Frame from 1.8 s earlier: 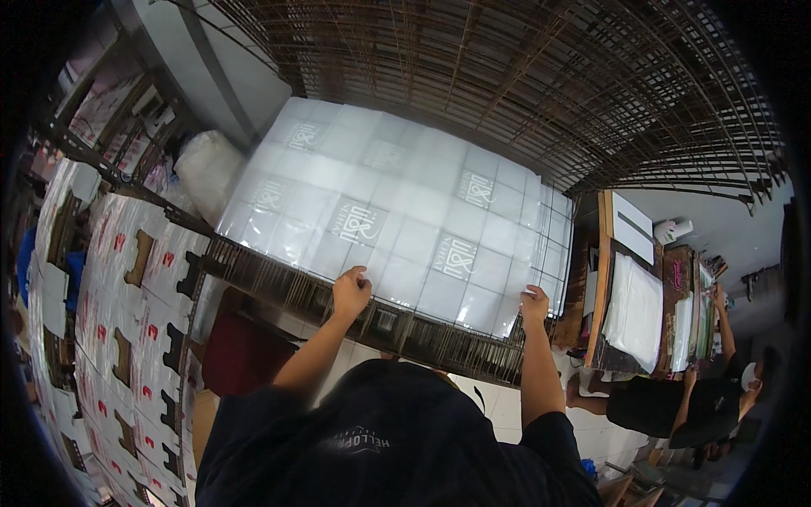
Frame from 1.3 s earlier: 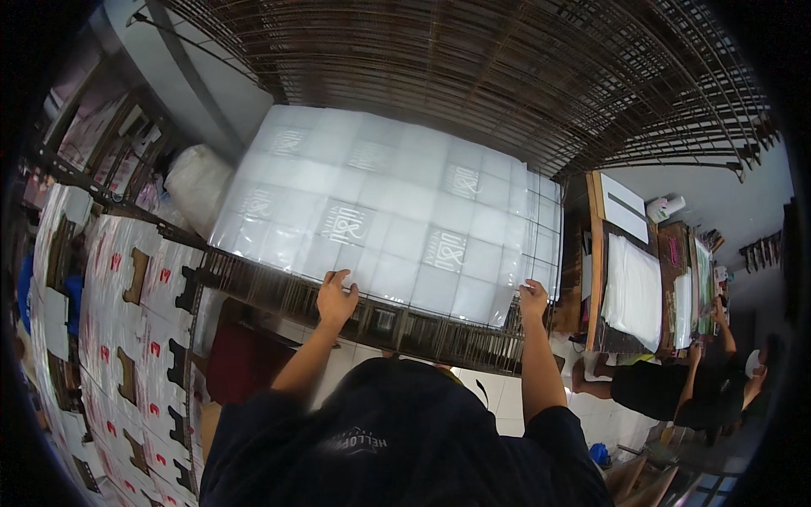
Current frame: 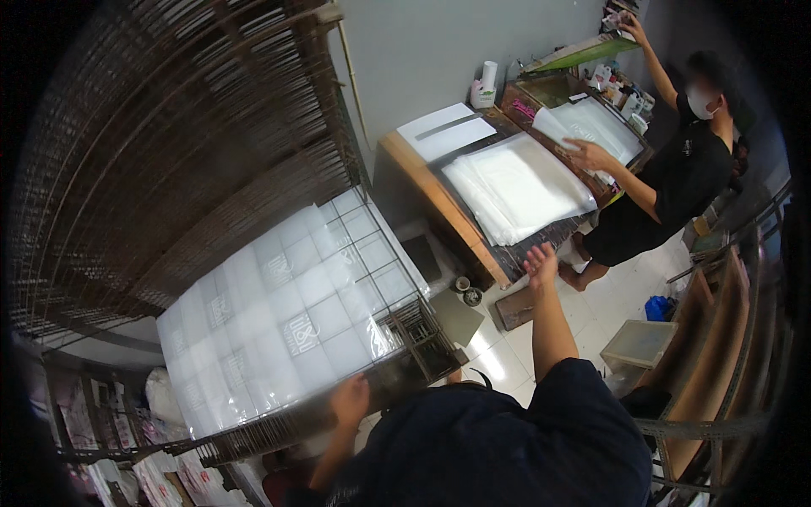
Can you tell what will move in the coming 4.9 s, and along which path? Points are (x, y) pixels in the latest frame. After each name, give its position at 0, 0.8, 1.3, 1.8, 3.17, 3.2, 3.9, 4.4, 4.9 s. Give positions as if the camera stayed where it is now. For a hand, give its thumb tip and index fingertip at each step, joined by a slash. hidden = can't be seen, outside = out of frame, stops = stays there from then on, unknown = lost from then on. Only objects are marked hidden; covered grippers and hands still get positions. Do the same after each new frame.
translucent printed plastic bag: (577, 128) (513, 184) (517, 254) (417, 265) (350, 260) (351, 260) (342, 253) stops
left hand: (365, 383)/(359, 377) (427, 345)/(415, 336) (441, 266)/(475, 271) (330, 287)/(340, 277) (344, 333)/(335, 325) (344, 333)/(335, 325) (339, 326)/(331, 319) (339, 329)/(332, 322) (318, 342)/(311, 338)
right hand: (550, 244)/(541, 244) (521, 220)/(520, 219) (588, 251)/(573, 224) (470, 208)/(449, 181) (431, 283)/(430, 275) (431, 282)/(430, 274) (423, 271)/(424, 261) stops

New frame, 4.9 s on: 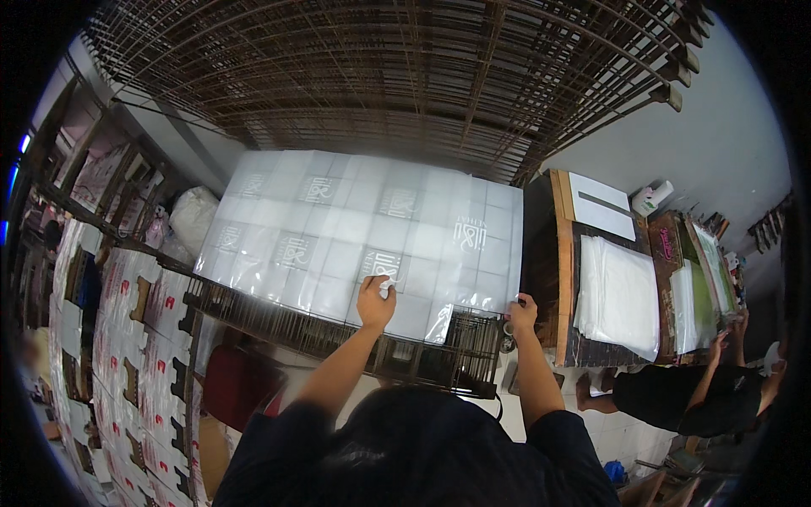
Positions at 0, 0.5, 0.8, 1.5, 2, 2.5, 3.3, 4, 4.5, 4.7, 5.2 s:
wire drying rack shelf: hidden hidden (411, 82) (396, 89) (390, 213) (347, 253) (348, 232) stops
translucent printed plastic bag: hidden hidden (722, 320) (722, 320) (659, 316) (668, 333) (268, 308) (174, 213) (235, 185) (244, 185) (252, 184)
left hand: (391, 288)/(387, 279) (389, 268)/(383, 256) (408, 78)/(387, 66) outside (318, 240)/(328, 223) (361, 368)/(364, 368) (330, 373)/(329, 373) (312, 387)/(309, 389) (283, 387)/(287, 388) stops
right hand: (513, 304)/(516, 295) (514, 301)/(520, 296) (553, 308)/(559, 305) (616, 364)/(611, 334) (632, 327)/(632, 324) (684, 274)/(695, 255) (301, 312)/(234, 323) (244, 181)/(238, 161) (296, 191)/(304, 173) (303, 192)/(309, 177) (310, 192)/(317, 178)

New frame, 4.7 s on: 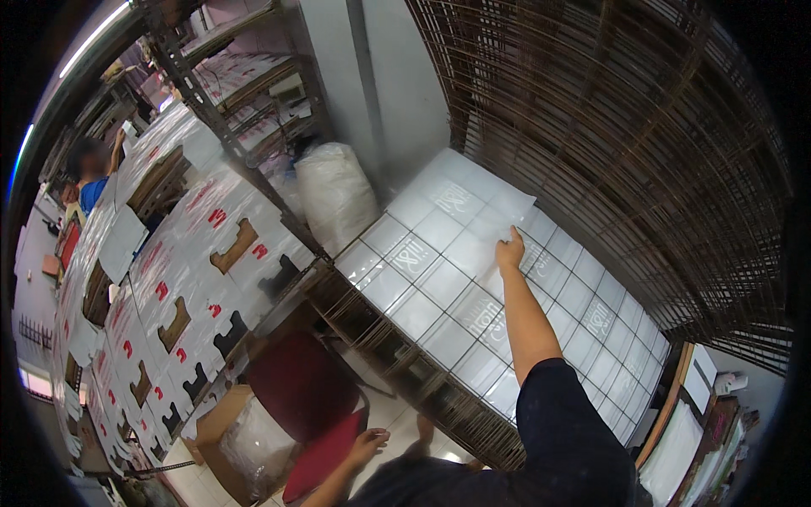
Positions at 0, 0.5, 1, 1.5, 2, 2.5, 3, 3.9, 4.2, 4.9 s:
translucent printed plastic bag: hidden hidden hidden hidden hidden hidden hidden hidden (669, 444) (532, 267)
left hand: (387, 435)/(385, 433) (386, 433)/(384, 432) (386, 430)/(383, 429) (413, 447)/(400, 435) (421, 452)/(420, 440) (458, 466)/(456, 451) (518, 488)/(514, 475) (633, 421)/(633, 415) (559, 300)/(554, 291) (449, 255)/(443, 240)
right hand: (500, 241)/(511, 227) (505, 245)/(517, 233) (507, 250)/(525, 241) (581, 351)/(587, 333) (623, 480)/(626, 479) (650, 491)/(652, 479) (663, 467)/(663, 468) outside/(683, 499) (678, 409)/(684, 372) (575, 321)/(585, 313)

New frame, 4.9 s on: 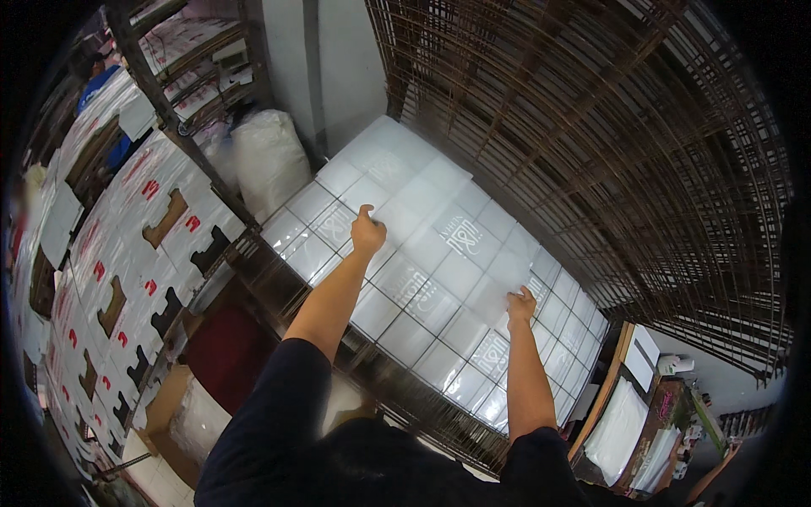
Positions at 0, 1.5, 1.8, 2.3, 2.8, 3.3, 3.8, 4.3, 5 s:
left hand: (376, 224)/(370, 209) (415, 375)/(415, 356) (405, 415)/(410, 394) (390, 381)/(378, 358) (359, 362)/(346, 342) (357, 361)/(348, 342) stops
right hand: (507, 294)/(518, 286) (529, 319)/(537, 314) (572, 416)/(577, 412) (478, 483)/(482, 484) (558, 460)/(568, 460) (540, 463)/(560, 456) (537, 462)/(560, 456) stops

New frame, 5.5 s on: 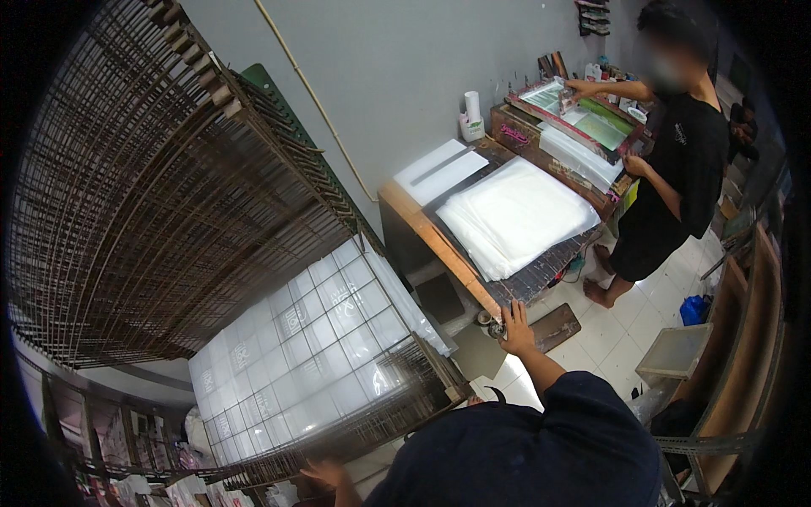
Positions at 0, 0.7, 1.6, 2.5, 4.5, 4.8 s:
translucent printed plastic bag: (585, 142) (585, 142) (585, 142) (511, 210) (288, 326) (289, 324)
left hand: (324, 459)/(305, 461) (321, 460)/(307, 456) (322, 461)/(306, 457) (316, 435)/(297, 431) (272, 374)/(268, 370) (272, 375)/(268, 371)
right hand: (502, 341)/(505, 307) (502, 342)/(505, 308) (514, 280)/(519, 275) (522, 244)/(533, 235) (359, 277)/(355, 273) (357, 277)/(353, 272)

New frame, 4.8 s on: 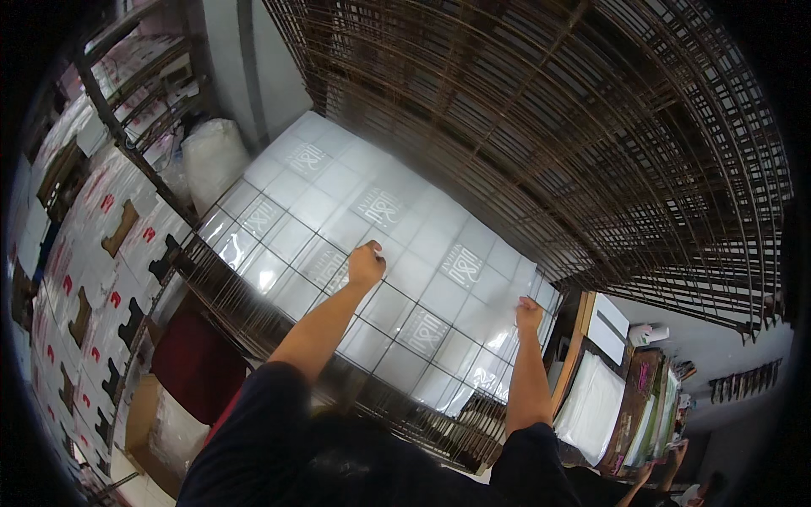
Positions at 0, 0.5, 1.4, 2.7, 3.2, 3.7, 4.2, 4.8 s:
translucent printed plastic bag: hidden hidden hidden (649, 425) (649, 425) (602, 412) (575, 496) (420, 330)
left hand: (376, 258)/(377, 250) (377, 263)/(375, 254) (324, 416)/(317, 403) (338, 413)/(332, 397) (309, 413)/(303, 400) (485, 439)/(475, 424) (542, 436)/(540, 435) (281, 219)/(289, 197)
right hand: (519, 306)/(519, 298) (517, 306)/(520, 296) (538, 435)/(543, 437) (558, 434)/(561, 431) (574, 448)/(573, 429) (598, 442)/(602, 440) outside (488, 386)/(504, 329)

